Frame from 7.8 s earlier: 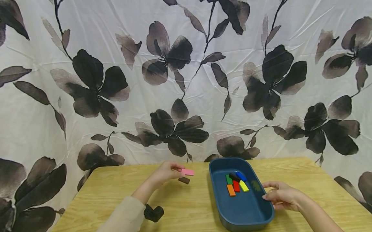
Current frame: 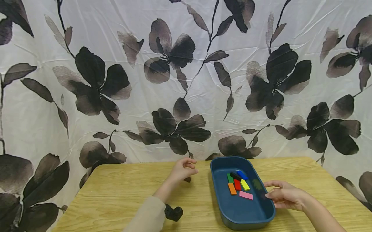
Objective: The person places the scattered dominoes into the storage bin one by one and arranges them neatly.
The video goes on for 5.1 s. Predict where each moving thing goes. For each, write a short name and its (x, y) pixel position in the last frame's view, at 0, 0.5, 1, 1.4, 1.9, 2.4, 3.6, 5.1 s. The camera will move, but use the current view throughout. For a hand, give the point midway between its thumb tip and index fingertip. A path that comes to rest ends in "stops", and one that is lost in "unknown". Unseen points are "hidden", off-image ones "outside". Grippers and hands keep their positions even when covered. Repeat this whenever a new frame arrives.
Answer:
brown domino: (187, 179) (187, 179) (187, 179) (186, 179) (184, 176) (184, 174) (191, 171) (213, 167)
left hand: (192, 166) (181, 173) (181, 177) (182, 179) (180, 176) (179, 175) (186, 170) (208, 167)

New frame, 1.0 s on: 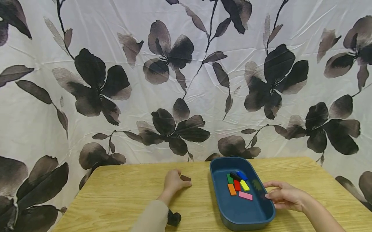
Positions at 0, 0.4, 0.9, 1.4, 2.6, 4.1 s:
brown domino: (185, 179) (186, 179) (184, 176) (183, 174) (191, 171) (213, 166)
left hand: (181, 177) (181, 179) (180, 177) (179, 175) (185, 170) (207, 167)

